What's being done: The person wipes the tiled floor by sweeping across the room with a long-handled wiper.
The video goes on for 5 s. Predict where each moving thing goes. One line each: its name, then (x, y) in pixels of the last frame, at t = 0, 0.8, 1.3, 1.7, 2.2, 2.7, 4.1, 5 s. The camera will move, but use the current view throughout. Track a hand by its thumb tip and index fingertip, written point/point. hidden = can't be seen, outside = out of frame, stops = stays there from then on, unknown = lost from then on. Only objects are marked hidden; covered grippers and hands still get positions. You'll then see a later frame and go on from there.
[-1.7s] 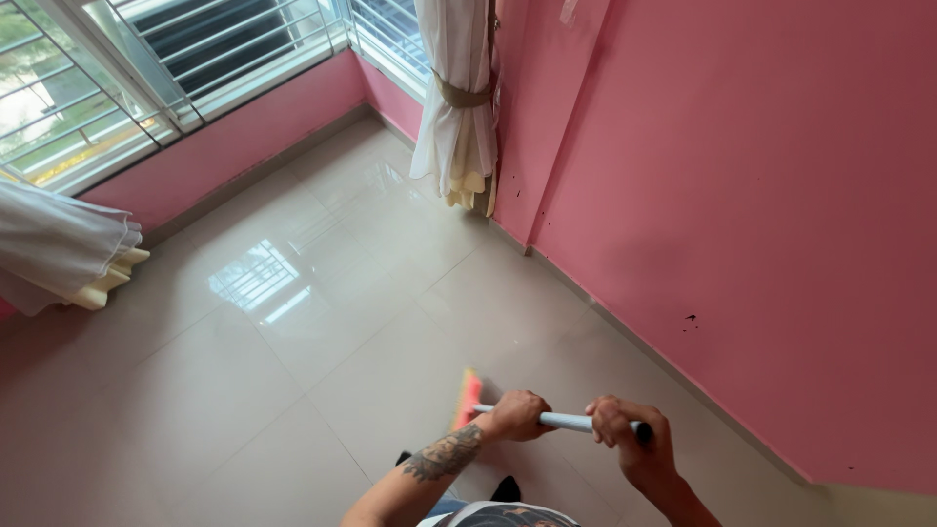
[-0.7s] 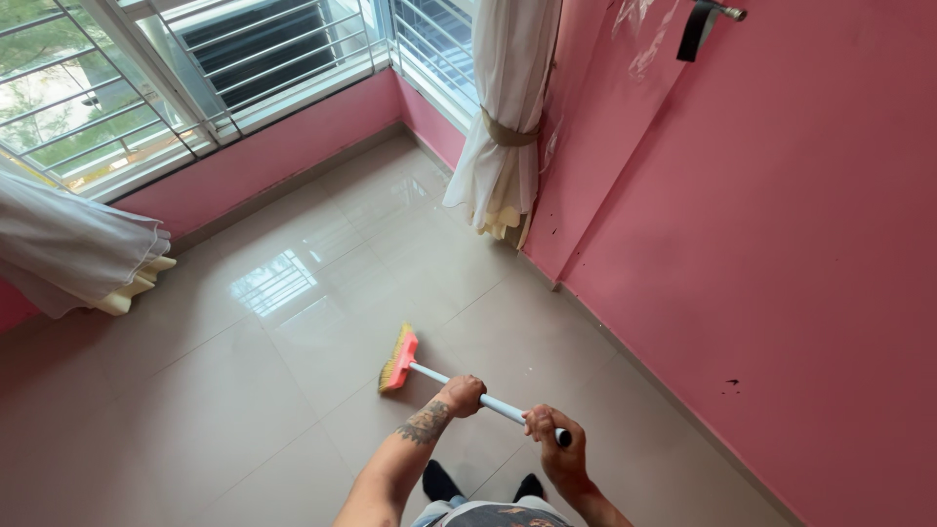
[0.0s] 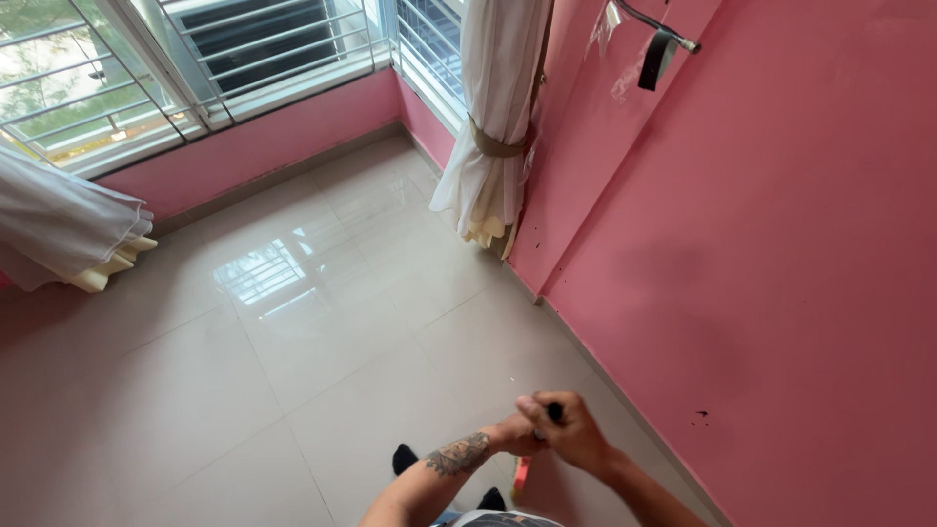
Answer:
pink and yellow broom with long white handle: (536, 439) (390, 345) (458, 323) (400, 336) (301, 311) (388, 281) (364, 271) (352, 308)
left hand: (558, 444)/(561, 433) (416, 350)/(417, 351) (481, 331)/(478, 333) (422, 336)/(424, 337) (338, 321)/(340, 323) (419, 297)/(416, 298) (397, 288)/(394, 291) (375, 325)/(376, 325)
right hand: (527, 401)/(533, 424) (454, 326)/(452, 350) (452, 272)/(471, 302) (356, 302)/(385, 314) (337, 273)/(346, 301) (377, 222)/(391, 249) (363, 216)/(377, 247) (350, 270)/(363, 295)

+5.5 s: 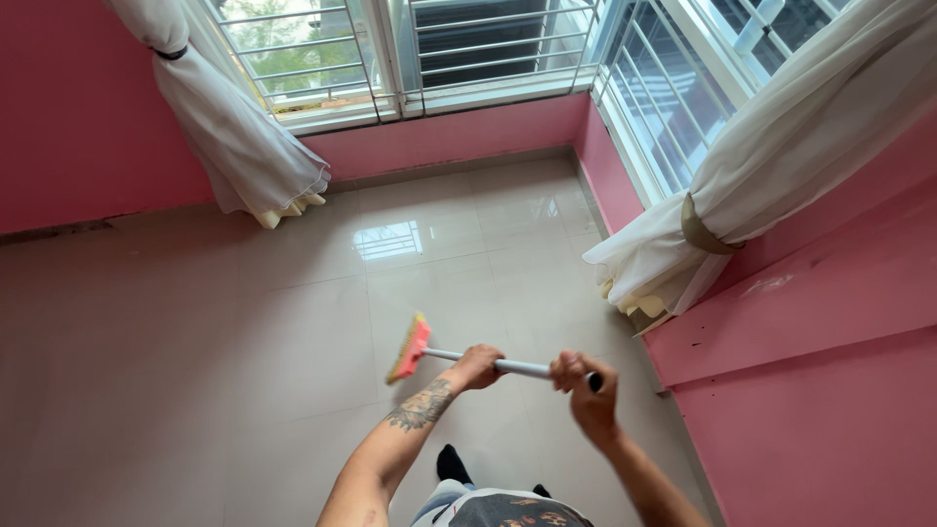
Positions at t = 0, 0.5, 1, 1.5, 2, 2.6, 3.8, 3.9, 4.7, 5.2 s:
pink and yellow broom with long white handle: (496, 365) (584, 433) (504, 413) (477, 442) outside outside (384, 511) (386, 487) (519, 442) (489, 427)
left hand: (506, 369)/(504, 367) (589, 409)/(590, 414) (508, 411)/(508, 411) (491, 438)/(488, 437) outside outside (419, 484)/(420, 487) (422, 476)/(422, 478) (528, 435)/(525, 435) (495, 394)/(482, 411)
right hand: (573, 352)/(566, 383) (548, 368)/(577, 391) (545, 412)/(545, 443) (536, 457)/(540, 494) (461, 508)/outside outside (345, 468)/(371, 501) (361, 471)/(379, 502) (548, 432)/(558, 470) (423, 397)/(450, 423)

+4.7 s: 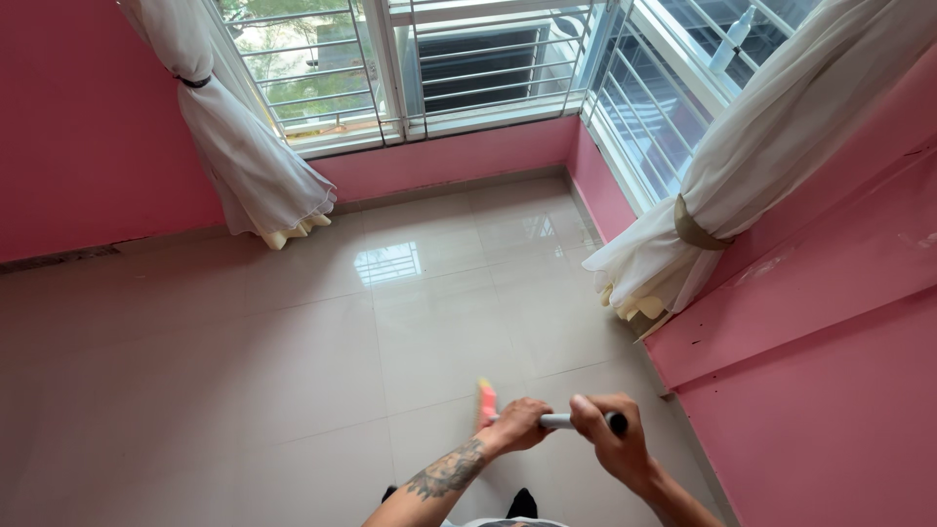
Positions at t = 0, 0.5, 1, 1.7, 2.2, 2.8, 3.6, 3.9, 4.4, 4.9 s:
pink and yellow broom with long white handle: (545, 420) (516, 409) (462, 378) (523, 419) (467, 389) (523, 391) (510, 336) (467, 294) (529, 283) (516, 284)
left hand: (548, 421)/(545, 422) (516, 380)/(505, 398) (469, 384)/(468, 384) (538, 401)/(542, 396) (478, 395)/(477, 393) (527, 397)/(524, 398) (514, 333)/(521, 322) (484, 311)/(475, 312) (546, 303)/(537, 307) (526, 289)/(526, 291)
right hand: (578, 397)/(589, 432) (455, 380)/(481, 403) (499, 371)/(503, 396) (490, 353)/(511, 378) (475, 353)/(489, 381) (582, 361)/(591, 394) (462, 270)/(487, 290) (475, 247)/(489, 271) (565, 224)/(571, 252) (472, 233)/(499, 246)

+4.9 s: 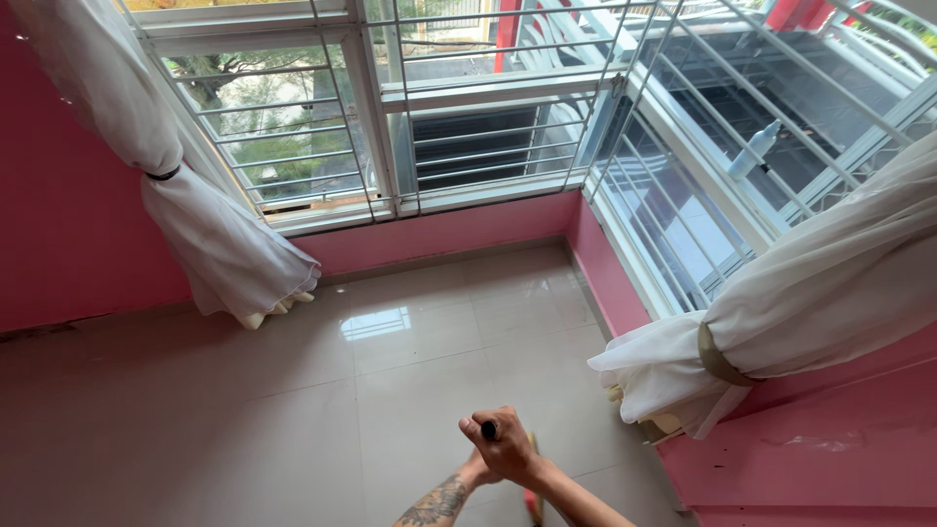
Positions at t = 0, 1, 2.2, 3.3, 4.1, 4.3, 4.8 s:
pink and yellow broom with long white handle: (515, 465) (550, 436) (494, 345) (487, 317) (487, 360) (450, 376) (428, 399)
left hand: (527, 453)/(526, 451) (556, 443)/(548, 444) (504, 363)/(499, 363) (488, 336)/(485, 339) (514, 371)/(513, 357) (483, 378)/(466, 391) (442, 404)/(439, 406)
right hand: (462, 419)/(496, 435) (574, 398)/(588, 432) (560, 293)/(558, 325) (514, 273)/(519, 300) (448, 330)/(468, 350) (400, 350)/(429, 371) (464, 368)/(463, 403)

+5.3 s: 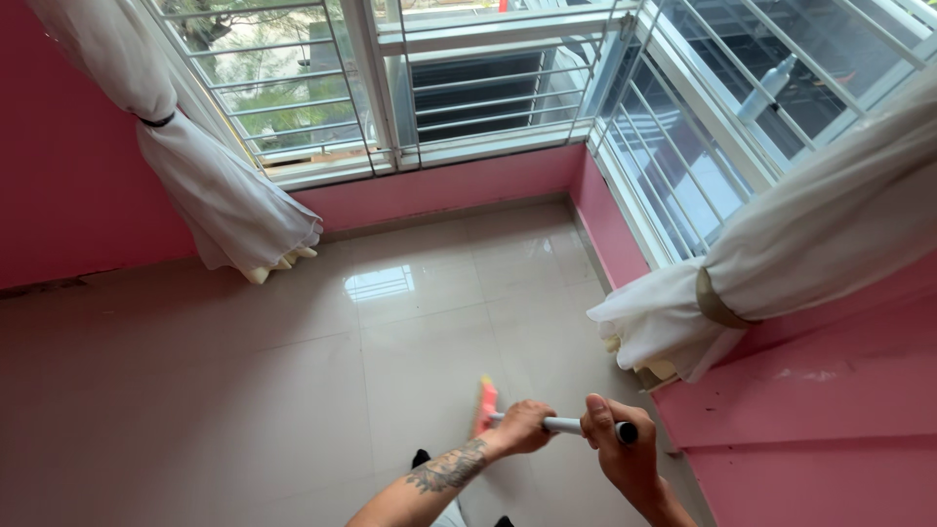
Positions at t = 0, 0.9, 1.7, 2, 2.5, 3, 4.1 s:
pink and yellow broom with long white handle: (546, 423) (437, 445) outside outside outside outside outside
left hand: (555, 426)/(550, 426) (451, 445)/(453, 436) outside outside (431, 524)/(426, 524) outside outside
right hand: (597, 398)/(597, 435) (441, 444)/(450, 474) outside outside outside outside outside

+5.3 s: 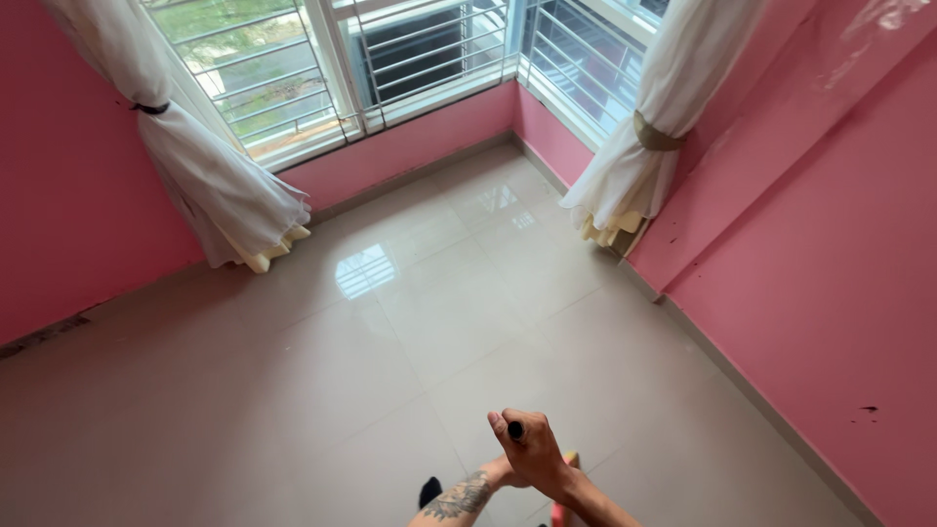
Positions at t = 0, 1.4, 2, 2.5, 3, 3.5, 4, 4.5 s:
pink and yellow broom with long white handle: (545, 471) (499, 526) (396, 469) outside outside (369, 520) outside outside
left hand: (556, 467)/(560, 462) outside (414, 463)/(421, 461) outside outside (387, 514)/(383, 514) outside outside
right hand: (489, 415)/(519, 438) (471, 513)/outside (390, 482)/(392, 510) outside outside outside outside outside

